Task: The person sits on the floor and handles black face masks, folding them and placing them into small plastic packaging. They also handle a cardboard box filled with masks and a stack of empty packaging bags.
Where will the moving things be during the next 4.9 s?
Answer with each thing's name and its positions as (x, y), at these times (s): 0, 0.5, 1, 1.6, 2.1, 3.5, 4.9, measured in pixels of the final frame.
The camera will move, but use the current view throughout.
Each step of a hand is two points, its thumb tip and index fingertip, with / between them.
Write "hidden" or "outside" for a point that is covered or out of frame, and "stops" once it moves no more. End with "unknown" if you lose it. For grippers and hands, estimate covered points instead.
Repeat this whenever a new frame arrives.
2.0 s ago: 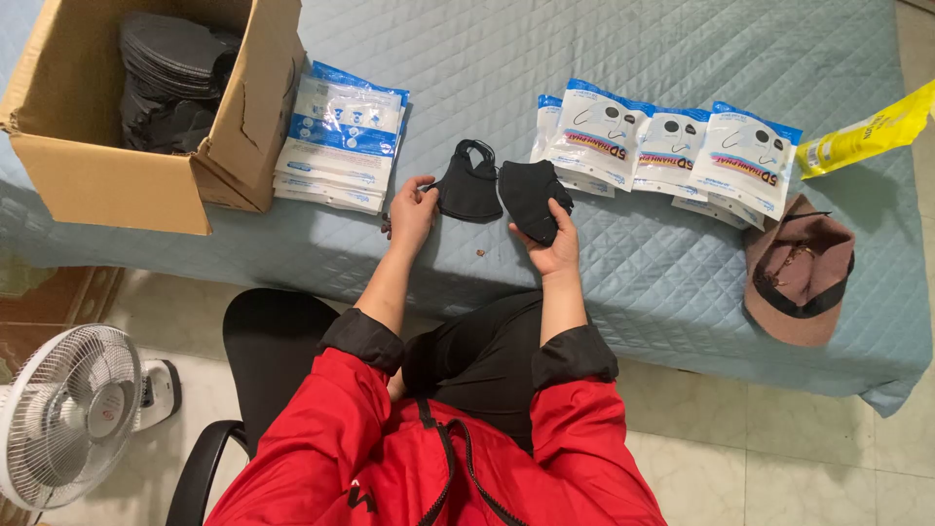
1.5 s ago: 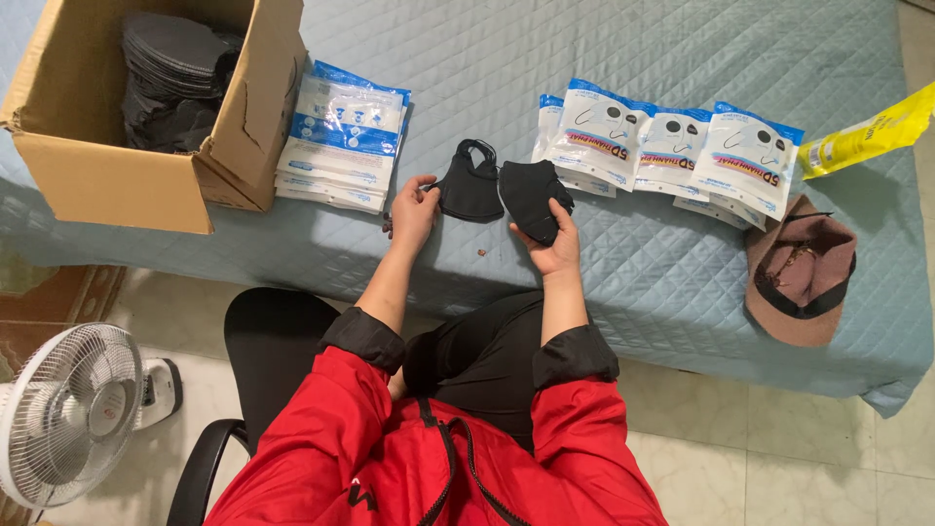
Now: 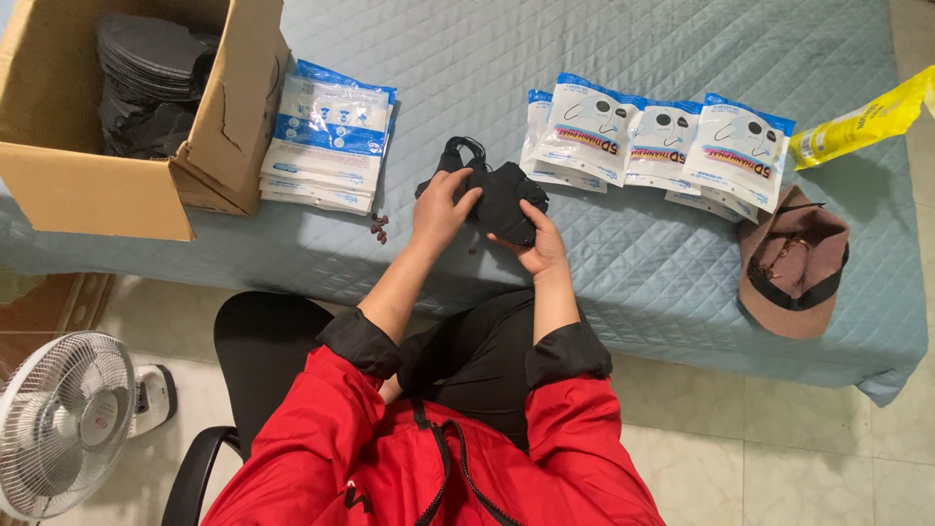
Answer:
stack of black face masks: (507, 203) (517, 200) (541, 194) (534, 195) (533, 196) (530, 195) (510, 200)
black face mask: hidden (500, 188) (461, 183) (461, 184) (460, 184) (460, 185) (451, 162)
left hand: (479, 188)/(470, 170) (470, 178)/(470, 172) (430, 184)/(429, 181) (428, 186)/(428, 183) (426, 187)/(427, 183) (423, 186)/(423, 178) (483, 197)/(473, 175)
right hand: (519, 199)/(512, 201) (533, 190)/(524, 195) (558, 190)/(548, 196) (552, 188)/(542, 198) (550, 189)/(541, 198) (547, 190)/(539, 198) (525, 195)/(515, 195)

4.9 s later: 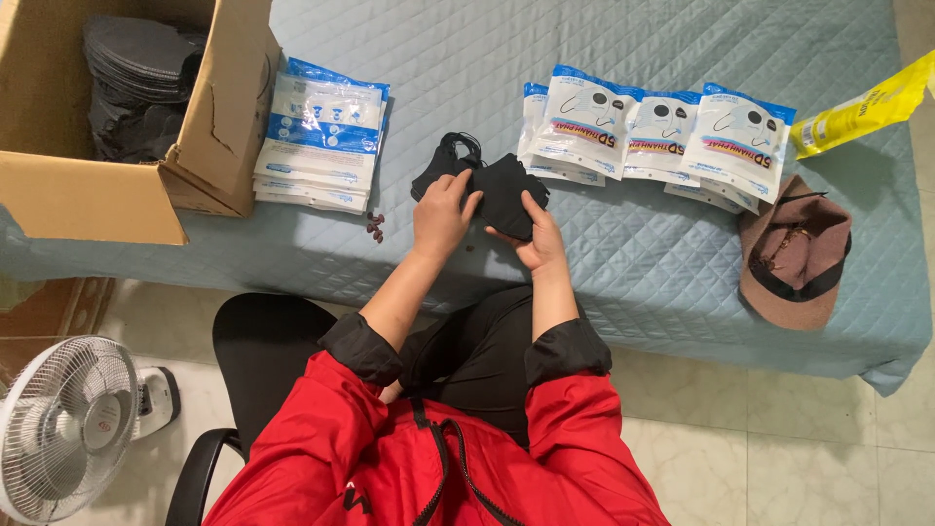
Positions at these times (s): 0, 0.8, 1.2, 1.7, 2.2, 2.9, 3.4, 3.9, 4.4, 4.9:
stack of black face masks: (507, 196) (505, 197) (514, 198) (535, 188) (531, 189) (515, 191) (511, 193) (519, 194) (536, 188) (530, 190)
black face mask: hidden hidden (498, 188) (455, 173) (455, 178) (450, 162) (450, 162) (450, 162) hidden hidden
black face mask: hidden hidden hidden hidden hidden hidden hidden (501, 186) (459, 161) (454, 176)
left hand: (479, 194)/(468, 172) (469, 190)/(464, 186) (465, 185)/(465, 181) (426, 182)/(423, 173) (425, 182)/(423, 172) (423, 180)/(423, 170) (474, 190)/(464, 172) (467, 184)/(467, 182) (431, 171)/(427, 163) (427, 184)/(423, 170)
right hand: (521, 191)/(512, 191) (517, 191)/(511, 191) (527, 188)/(517, 191) (558, 185)/(547, 191) (552, 184)/(542, 192) (544, 182)/(528, 189) (527, 186)/(521, 185) (533, 181)/(524, 183) (564, 181)/(547, 188) (558, 181)/(539, 190)

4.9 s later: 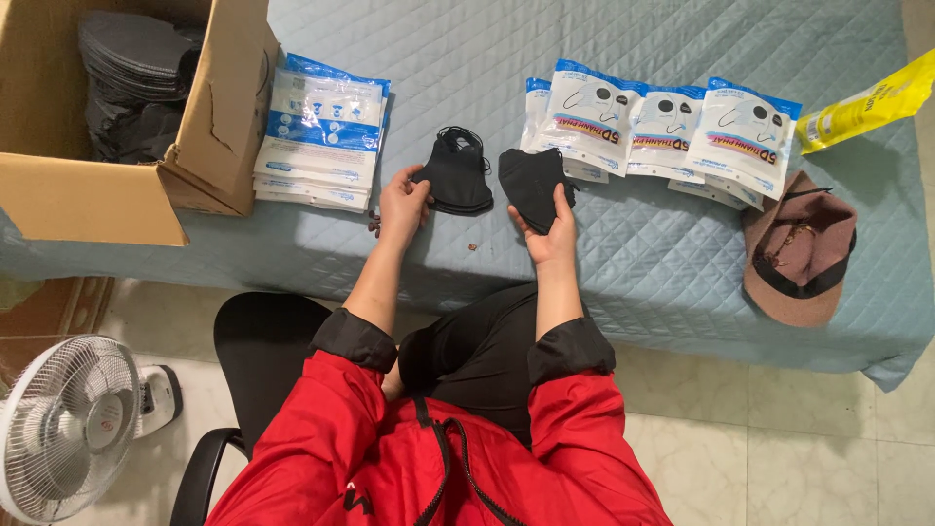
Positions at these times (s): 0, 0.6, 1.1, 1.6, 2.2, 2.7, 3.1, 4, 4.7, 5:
stack of black face masks: (532, 187) (524, 188) (522, 188) (521, 188) (520, 186) (522, 187) (522, 187) (521, 187) (509, 195) (507, 195)
left hand: (427, 182)/(423, 168) (426, 183)/(424, 168) (425, 183)/(422, 168) (426, 183)/(420, 167) (471, 198)/(471, 190) outside outside (471, 243)/(468, 235) (465, 198)/(454, 171) (475, 199)/(460, 179)
right hand: (560, 178)/(540, 187) (551, 179)/(535, 189) (550, 180)/(534, 190) (551, 179)/(536, 189) (550, 179)/(534, 190) (549, 185)/(533, 181) (550, 185)/(534, 183) (550, 179)/(535, 190) (528, 185)/(515, 191) (523, 187)/(517, 190)

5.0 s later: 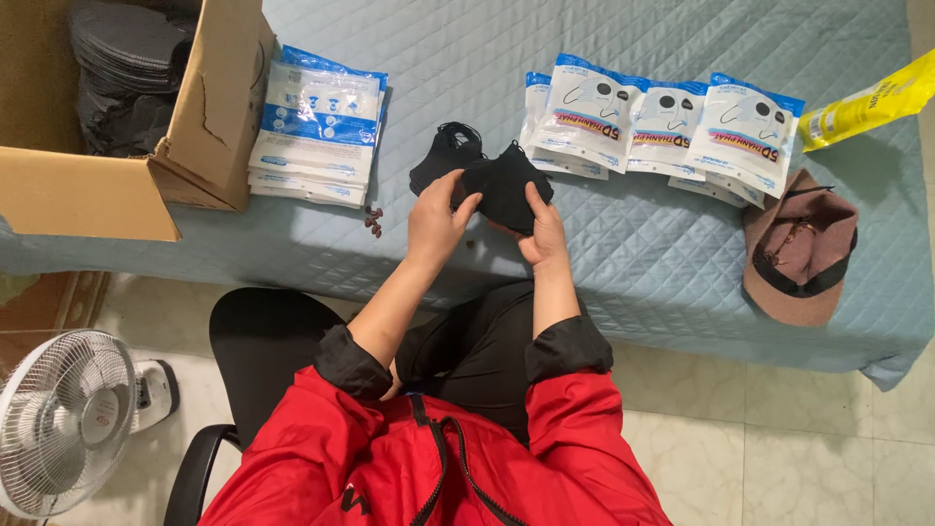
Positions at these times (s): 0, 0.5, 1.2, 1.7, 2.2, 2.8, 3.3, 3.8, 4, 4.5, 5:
stack of black face masks: (508, 190) (519, 192) (538, 179) (536, 191) (536, 206) (531, 211) (522, 206) (521, 207) (519, 208) (519, 209) (539, 201)
black face mask: hidden (500, 187) (455, 165) (458, 171) (455, 171) (463, 161) (463, 161) (463, 161) (463, 161) (463, 161) hidden
left hand: (476, 194)/(461, 173) (459, 194)/(466, 185) (422, 182)/(419, 166) (423, 179)/(421, 165) (425, 183)/(424, 169) (464, 177)/(464, 146) (478, 182)/(467, 152) (489, 181)/(484, 168) (487, 193)/(480, 173) (480, 202)/(480, 179) (435, 149)/(437, 140)
right hand: (525, 182)/(518, 184) (537, 176)/(526, 180) (567, 171)/(548, 182) (566, 182)/(545, 193) (569, 194)/(548, 207) (573, 205)/(548, 202) (557, 199)/(532, 199) (553, 199)/(527, 200) (548, 201)/(526, 202) (542, 202)/(526, 201) (571, 198)/(547, 200)

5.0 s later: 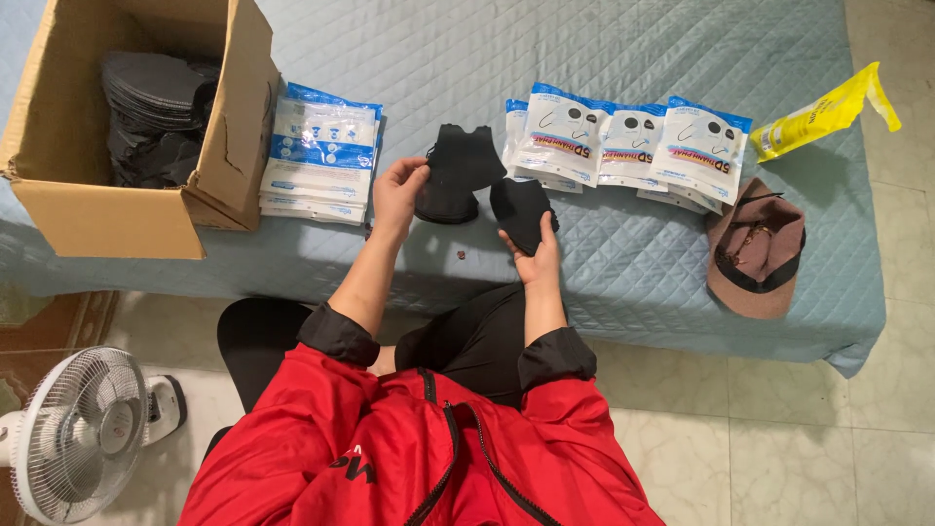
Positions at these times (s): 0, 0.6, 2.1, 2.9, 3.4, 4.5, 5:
stack of black face masks: (520, 212) (515, 211) (498, 216) (517, 212) (515, 210) (499, 215) (496, 216)
black face mask: (463, 161) (441, 188) (437, 180) hidden hidden hidden hidden
black face mask: hidden hidden hidden (457, 161) (440, 186) stops
left hand: (426, 169)/(427, 162) (407, 193)/(413, 186) (464, 206)/(458, 188) (428, 170)/(428, 160) (413, 193)/(414, 182) (421, 188)/(418, 176) (469, 208)/(465, 184)
right hand: (548, 209)/(527, 211) (545, 205)/(524, 212) (522, 207)/(504, 209) (545, 204)/(524, 204) (545, 203)/(522, 208) (529, 201)/(506, 206) (523, 204)/(503, 208)

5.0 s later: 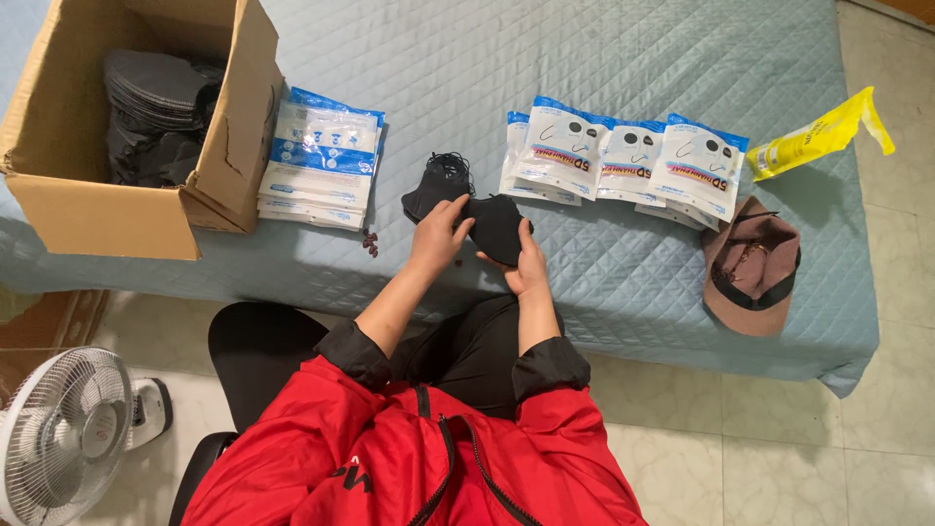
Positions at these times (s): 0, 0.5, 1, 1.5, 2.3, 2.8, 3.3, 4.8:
stack of black face masks: (497, 228) (499, 229) (508, 233) (514, 220) stops
black face mask: hidden (490, 225) (480, 207) (455, 155) (443, 193) stops
left hand: (471, 219)/(467, 196) (471, 219)/(468, 213) (452, 188)/(455, 181) (427, 163)/(425, 158) (414, 197)/(415, 186) stops
right hand: (524, 217)/(504, 221) (519, 215)/(501, 215) (527, 213)/(510, 216) (543, 213)/(525, 216) stops

